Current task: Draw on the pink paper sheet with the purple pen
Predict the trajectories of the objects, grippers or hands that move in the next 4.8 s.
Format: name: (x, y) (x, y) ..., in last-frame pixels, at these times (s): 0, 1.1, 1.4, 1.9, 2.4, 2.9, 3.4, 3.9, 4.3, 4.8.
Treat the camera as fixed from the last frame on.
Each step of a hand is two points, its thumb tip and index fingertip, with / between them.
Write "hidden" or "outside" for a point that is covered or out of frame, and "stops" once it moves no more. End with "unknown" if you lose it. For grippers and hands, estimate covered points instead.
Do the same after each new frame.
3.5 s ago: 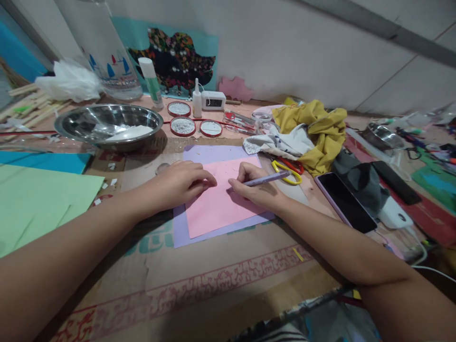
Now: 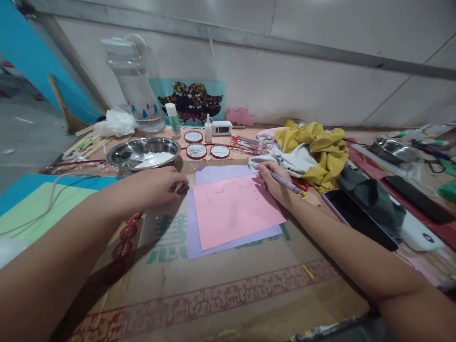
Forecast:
purple pen: (281, 180) (282, 188) (281, 200) (261, 201) (255, 211) (258, 210) (254, 210) (254, 210) (251, 208) (284, 198)
small gray eraser: (181, 188) (212, 185) (223, 188) (245, 194) hidden hidden hidden hidden hidden (242, 168)
left hand: (178, 194)/(187, 186) (217, 188)/(215, 181) (226, 197)/(233, 188) (238, 231)/(241, 226) (239, 239)/(248, 227) stops
right hand: (260, 166)/(256, 170) (259, 170)/(257, 178) (253, 182)/(252, 182) (246, 194)/(245, 192) (243, 209)/(240, 208) (243, 207)/(241, 207) (243, 204)/(241, 204) (242, 204)/(239, 205) (243, 199)/(240, 200) (256, 178)/(248, 192)

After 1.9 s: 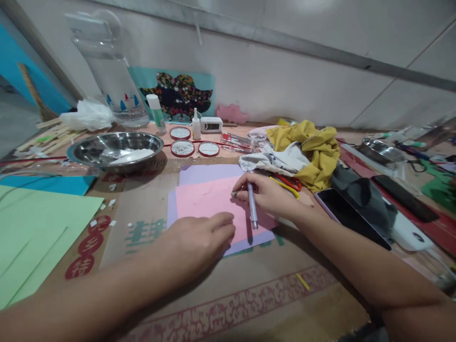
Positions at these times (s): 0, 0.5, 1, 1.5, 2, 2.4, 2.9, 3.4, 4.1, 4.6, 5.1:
purple pen: (252, 202) (245, 214) (248, 213) (245, 213) (244, 212) (241, 210) (276, 198) (261, 200) stops
small gray eraser: (234, 195) hidden hidden hidden hidden hidden (231, 166) stops
left hand: (226, 237)/(230, 231) (226, 247)/(238, 232) (225, 247)/(239, 232) stops
right hand: (235, 195)/(235, 192) (232, 212)/(228, 210) (232, 209)/(230, 210) (232, 205)/(230, 206) (231, 206)/(228, 207) (232, 200)/(230, 201) (246, 176)/(237, 193) (226, 201)/(239, 198) (227, 201)/(241, 201) stops

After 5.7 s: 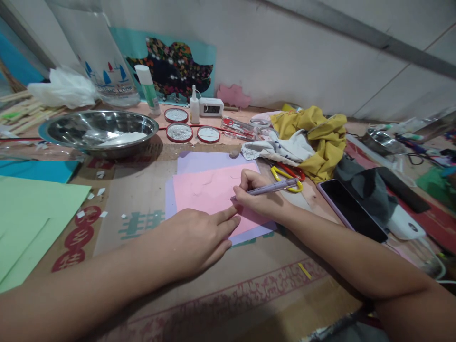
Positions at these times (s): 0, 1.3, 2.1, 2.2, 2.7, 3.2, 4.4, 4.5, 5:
purple pen: (266, 189) (270, 186) (274, 184) (275, 185) (266, 181) (259, 177) (256, 208) (262, 207) (275, 176)
small gray eraser: (234, 154) (234, 154) (234, 154) (234, 154) (234, 154) (235, 167) hidden hidden (252, 162)
right hand: (232, 189)/(246, 191) (237, 185)/(249, 189) (238, 175)/(244, 182) (240, 172)/(242, 179) (242, 157)/(235, 154) (235, 170)/(234, 167) (238, 194)/(235, 194) (238, 197)/(235, 196) (255, 158)/(253, 159)

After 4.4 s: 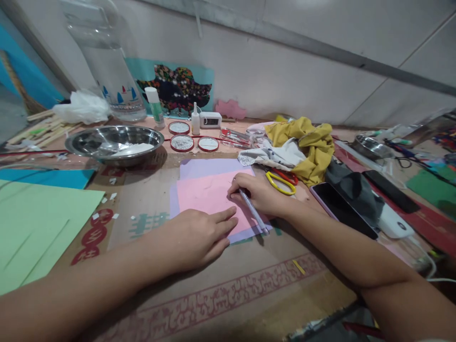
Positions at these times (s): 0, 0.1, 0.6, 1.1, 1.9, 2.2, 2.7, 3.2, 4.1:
purple pen: (252, 209) (257, 208) (267, 179) (271, 180) (262, 189) (261, 189) (261, 189) (263, 190) (269, 181)
right hand: (235, 197)/(233, 196) (235, 199)/(233, 199) (249, 164)/(248, 165) (252, 165)/(238, 171) (230, 192)/(243, 193) (229, 192)/(242, 193) (230, 191)/(242, 193) (234, 190)/(245, 192) (239, 184)/(250, 188)

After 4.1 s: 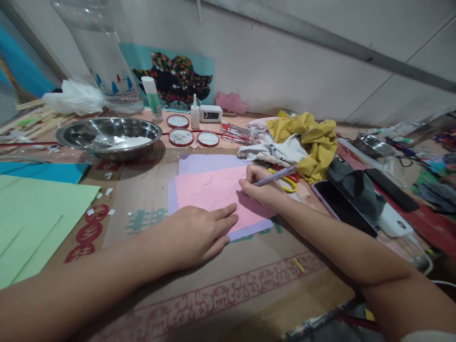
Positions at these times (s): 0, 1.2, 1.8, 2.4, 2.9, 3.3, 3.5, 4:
purple pen: (271, 178) (267, 181) (269, 179) (283, 171) (275, 167) (268, 163) (255, 163) (252, 164)
left hand: (226, 236)/(238, 219) (226, 237)/(237, 219) (226, 237)/(238, 219) (227, 239)/(236, 218) (213, 235)/(233, 221) (231, 239)/(241, 219) (231, 240)/(244, 215) (228, 241)/(245, 215)
right hand: (240, 181)/(251, 185) (240, 185)/(251, 187) (242, 184)/(253, 186) (246, 164)/(249, 170) (251, 154)/(246, 160) (248, 152)/(245, 152) (245, 152)/(242, 148) (240, 154)/(238, 153)

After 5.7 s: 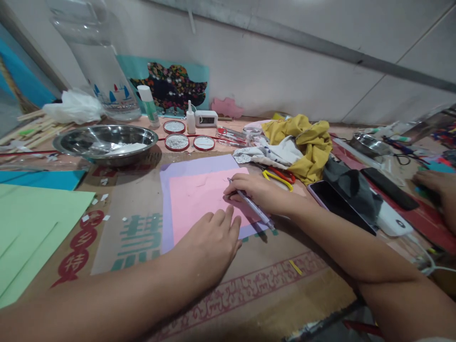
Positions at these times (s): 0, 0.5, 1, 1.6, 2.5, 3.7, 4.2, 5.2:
purple pen: (251, 203) (261, 196) (257, 197) (259, 198) (257, 197) (259, 176) (269, 177) (289, 149)
right hand: (234, 196)/(227, 198) (239, 199)/(233, 199) (240, 194)/(234, 194) (239, 198)/(235, 196) (237, 196)/(233, 195) (246, 163)/(246, 161) (246, 164)/(235, 171) (280, 131)/(264, 148)

